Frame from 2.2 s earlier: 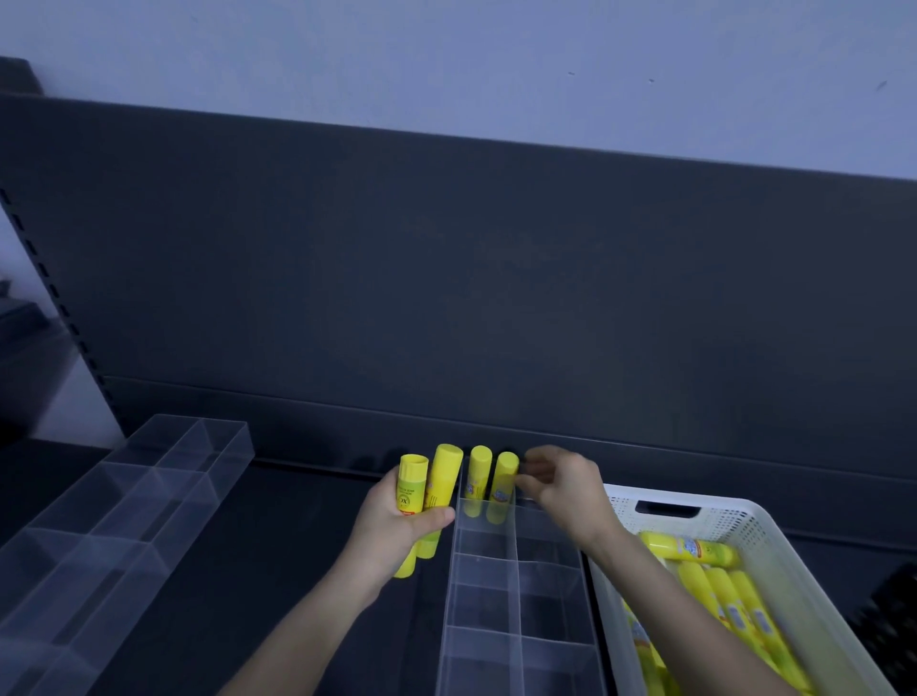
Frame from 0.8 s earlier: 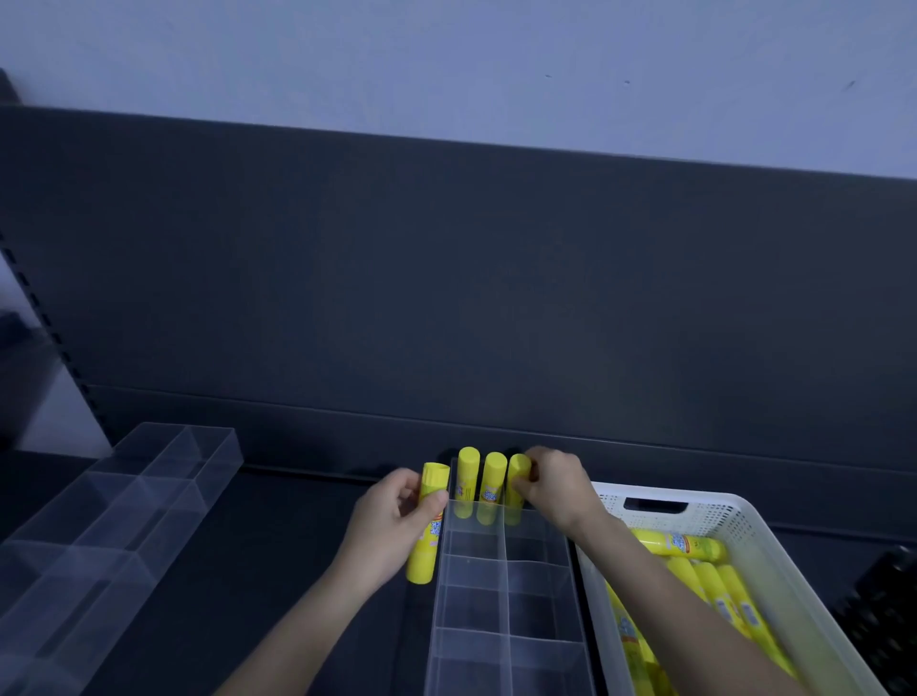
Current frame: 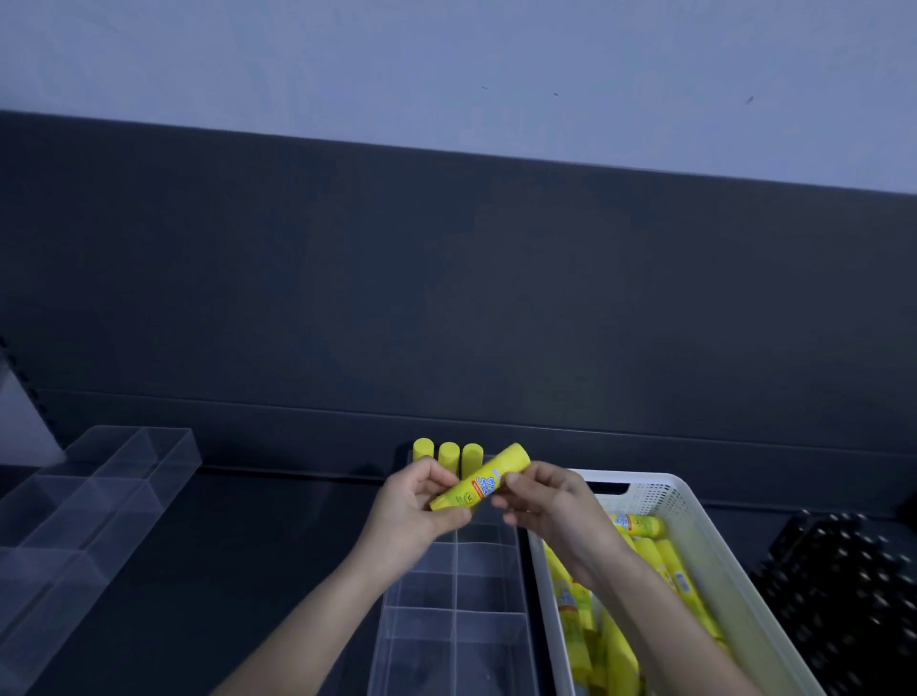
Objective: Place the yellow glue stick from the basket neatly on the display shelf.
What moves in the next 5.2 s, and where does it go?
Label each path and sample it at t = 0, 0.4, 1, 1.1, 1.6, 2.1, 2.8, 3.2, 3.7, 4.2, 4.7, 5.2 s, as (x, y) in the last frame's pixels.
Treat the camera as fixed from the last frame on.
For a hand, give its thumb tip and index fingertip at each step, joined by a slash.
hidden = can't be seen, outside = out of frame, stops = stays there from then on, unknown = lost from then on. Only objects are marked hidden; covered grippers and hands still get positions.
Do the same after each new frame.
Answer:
yellow glue stick: (481, 481) (514, 452) (489, 480) (489, 479) stops
yellow glue stick: hidden hidden hidden hidden hidden hidden (684, 655) (718, 630) (703, 619) (704, 616) (718, 611) (568, 521)
yellow glue stick: hidden hidden hidden hidden hidden hidden hidden hidden hidden (635, 594) (627, 564) (439, 541)
yellow glue stick: hidden hidden hidden hidden hidden hidden hidden hidden hidden hidden (600, 566) (408, 542)
left hand: (468, 516)/(460, 491) (437, 530)/(445, 505) (432, 527)/(428, 555) (430, 530)/(424, 559) (444, 525)/(437, 547) (599, 547)/(586, 556) outside/(604, 628) (619, 605)/(606, 586) (623, 635)/(612, 609) (634, 626)/(620, 595) (648, 583)/(640, 563) (464, 546)/(446, 526)
right hand: (503, 478)/(505, 487) (519, 448)/(524, 442) (503, 476)/(500, 464) (502, 479)/(500, 465) (519, 472)/(528, 471) (709, 588)/(744, 618) (668, 677)/(681, 649) (709, 645)/(698, 615) (702, 637)/(688, 581) (703, 637)/(690, 584) (715, 630)/(703, 578) (547, 519)/(550, 512)

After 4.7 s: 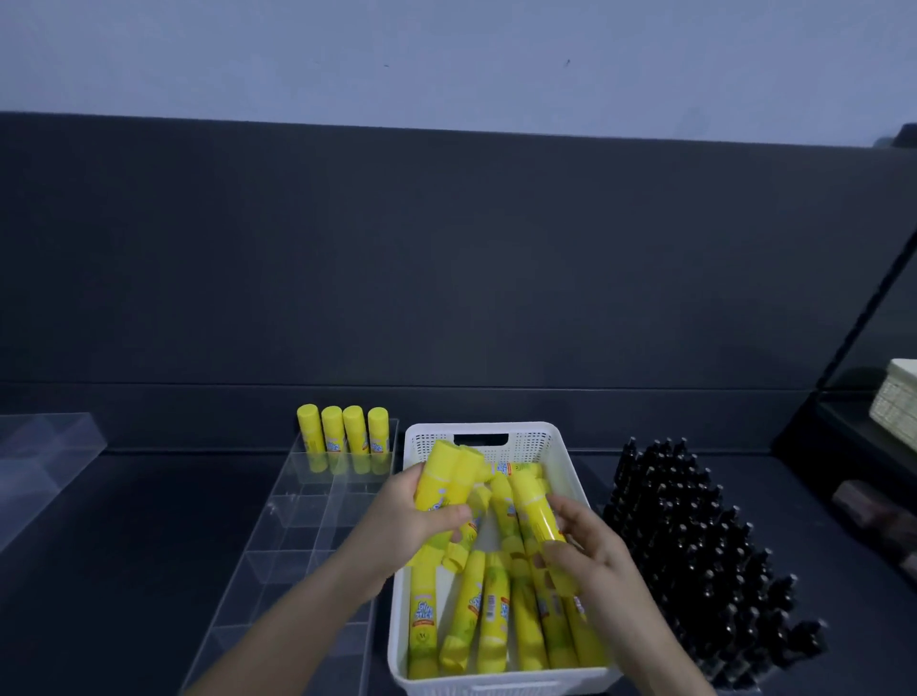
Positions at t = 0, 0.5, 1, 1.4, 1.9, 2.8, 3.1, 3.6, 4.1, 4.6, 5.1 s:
yellow glue stick: (542, 528) (401, 457) (302, 457) (298, 469) (292, 461) stops
yellow glue stick: (457, 492) (274, 480) (206, 491) (214, 493) (238, 479) (320, 467) stops
yellow glue stick: (431, 495) (245, 482) (179, 497) (190, 497) (214, 485) (226, 488) (236, 484) (340, 451) (355, 471) stops
left hand: (473, 507)/(470, 490) (293, 482)/(286, 468) (213, 493)/(217, 482) (224, 494)/(214, 479) (252, 486)/(245, 460) (232, 482)/(236, 464) (247, 481)/(241, 457) (314, 507)/(322, 462) (308, 541)/(303, 543) (330, 501)/(339, 504) (471, 516)/(465, 506)
right hand: (533, 543)/(529, 500) (382, 457)/(386, 450) (300, 445)/(312, 433) (294, 465)/(309, 445) (256, 452)/(256, 442) (316, 449)/(326, 425) (325, 455)/(341, 422) (335, 430)/(336, 431) (347, 451)/(357, 435) (424, 454)/(433, 430) (531, 533)/(540, 531)

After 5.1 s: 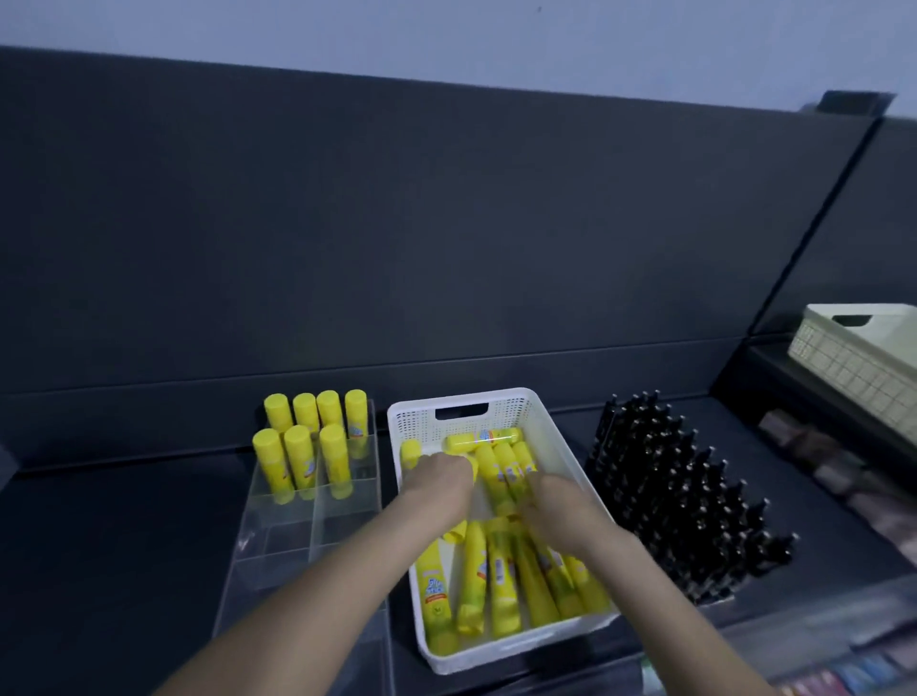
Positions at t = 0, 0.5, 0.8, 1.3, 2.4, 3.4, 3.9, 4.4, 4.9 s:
yellow glue stick: hidden hidden (499, 456) (435, 438) (362, 459) (365, 458) (361, 459) (354, 450) (345, 441)
yellow glue stick: hidden hidden hidden (404, 439) (242, 503) (255, 499) (248, 501) (225, 499) (246, 514)
yellow glue stick: hidden hidden (460, 444) (381, 451) (233, 494) (243, 492) (238, 494) (207, 500) (170, 528)
yellow glue stick: hidden hidden (440, 455) (359, 481) (197, 529) (210, 524) (203, 527) (168, 533) (122, 565)
left hand: (463, 488)/(453, 479) (455, 486)/(444, 464) (478, 452)/(472, 448) (409, 450)/(396, 422) (261, 503)/(232, 486) (272, 499)/(243, 482) (266, 501)/(237, 482) (230, 507)/(212, 491) (190, 530)/(168, 528)
right hand: (524, 495)/(529, 492) (484, 478)/(488, 475) (484, 467)/(489, 465) (411, 455)/(409, 426) (360, 443)/(365, 424) (376, 437)/(372, 430) (368, 441)/(364, 424) (242, 468)/(253, 466) (255, 493)/(264, 478)

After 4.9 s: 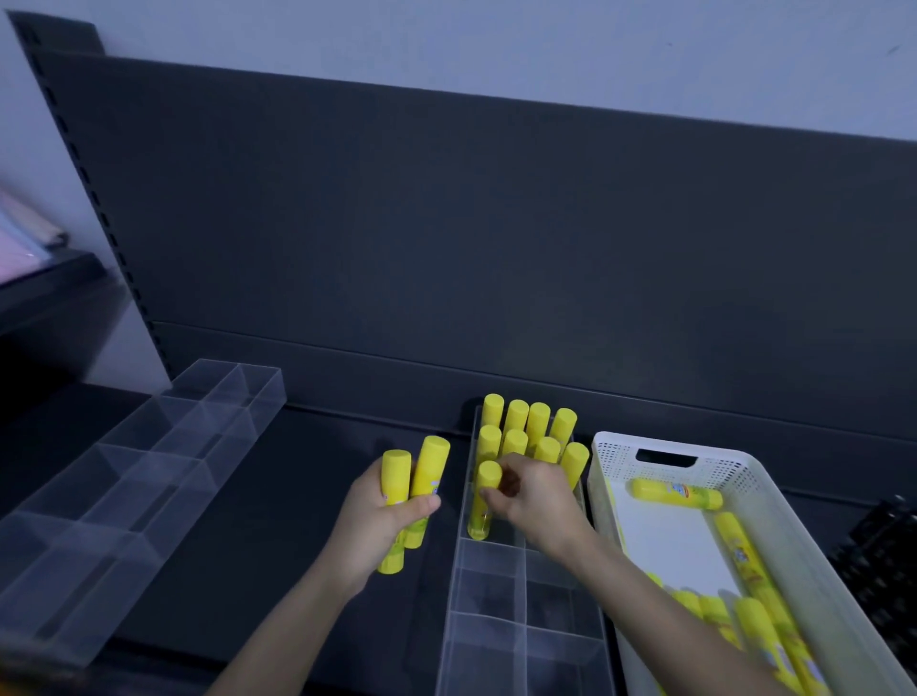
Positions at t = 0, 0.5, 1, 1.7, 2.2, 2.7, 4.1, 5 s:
yellow glue stick: (424, 491) (442, 495) (520, 484) (510, 505) stops
yellow glue stick: (394, 511) (409, 515) (418, 511) (452, 515) (573, 502) (544, 517) stops
left hand: (446, 499)/(426, 491) (454, 504)/(442, 488) (465, 480)/(447, 488) (473, 516)/(474, 475) (522, 540)/(525, 525) (506, 531)/(522, 527) (697, 637)/(654, 552) (724, 584)/(687, 519)
right hand: (482, 481)/(485, 470) (496, 470)/(497, 455) (519, 453)/(521, 451) (521, 485)/(521, 458) (571, 481)/(586, 494) (543, 504)/(547, 494) (717, 628)/(721, 603) (713, 597)/(691, 562)

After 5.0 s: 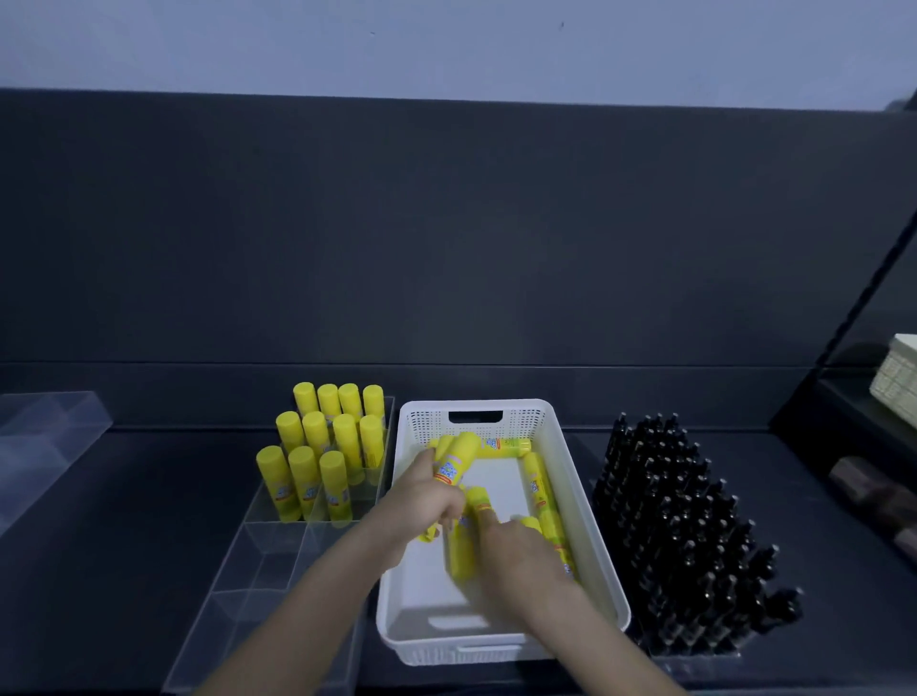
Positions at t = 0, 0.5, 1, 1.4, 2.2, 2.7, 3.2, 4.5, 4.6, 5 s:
yellow glue stick: (481, 514) (461, 523) (376, 462) (362, 487) (353, 486) (355, 480) stops
yellow glue stick: hidden (328, 506) (234, 519) (189, 544) (214, 528) (211, 520) (255, 535) (249, 545) stops
yellow glue stick: (449, 475) (316, 475) (211, 507) (163, 540) (182, 532) (186, 526) (144, 538) (284, 526) (284, 546) (280, 551)
left hand: (465, 515)/(462, 466) (357, 507)/(348, 507) (254, 507)/(257, 500) (199, 560)/(217, 536) (220, 553)/(222, 529) (224, 547)/(225, 509) (155, 504)/(168, 532) (236, 573)/(249, 572) (237, 572)/(253, 577) (241, 573)/(254, 580)
right hand: (487, 531)/(482, 504) (449, 540)/(464, 543) (388, 454)/(388, 425) (370, 476)/(372, 443) (363, 471)/(367, 446) (222, 500)/(214, 499) (255, 517)/(266, 503) (266, 510)/(283, 477) (263, 531)/(281, 492) (265, 547)/(267, 491)

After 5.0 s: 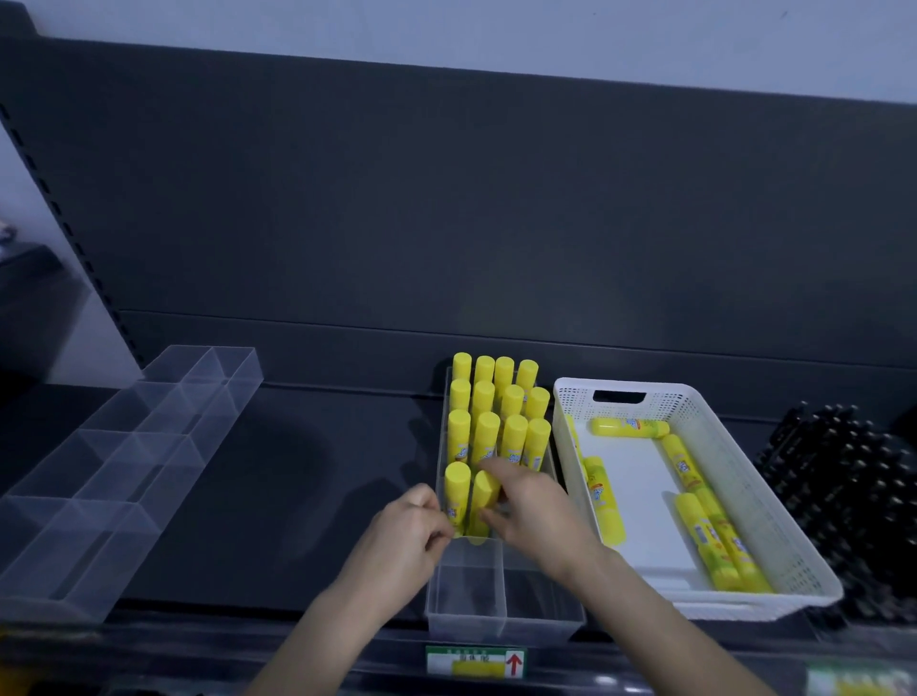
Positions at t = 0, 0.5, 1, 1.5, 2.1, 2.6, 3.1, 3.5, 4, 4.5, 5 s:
yellow glue stick: hidden hidden hidden hidden (717, 509) (628, 504) (520, 505) (514, 509) (522, 514) stops
yellow glue stick: hidden hidden hidden hidden (670, 472) (508, 507) (444, 544) (444, 548) (486, 534) (568, 484) (541, 510)
yellow glue stick: hidden hidden hidden (632, 490) (631, 457) (470, 496) (410, 532) (407, 534) (449, 517) (458, 515) (447, 528)
left hand: (453, 522)/(461, 530) (471, 519)/(477, 509) (636, 479)/(624, 474) (612, 507)/(603, 489) (682, 460)/(673, 458) (511, 497)/(514, 493) (452, 532)/(447, 535) (452, 541)/(443, 541) (501, 532)/(489, 510) (481, 481)/(489, 489) (462, 509)/(468, 493)
right hand: (475, 500)/(466, 451) (512, 499)/(511, 435) (709, 518)/(704, 505) (681, 561)/(692, 542) (655, 485)/(651, 467) (587, 454)/(593, 467) (520, 498)/(516, 467) (506, 499)/(509, 485) (532, 476)/(529, 462) (568, 465)/(572, 461) (538, 487)/(538, 459)

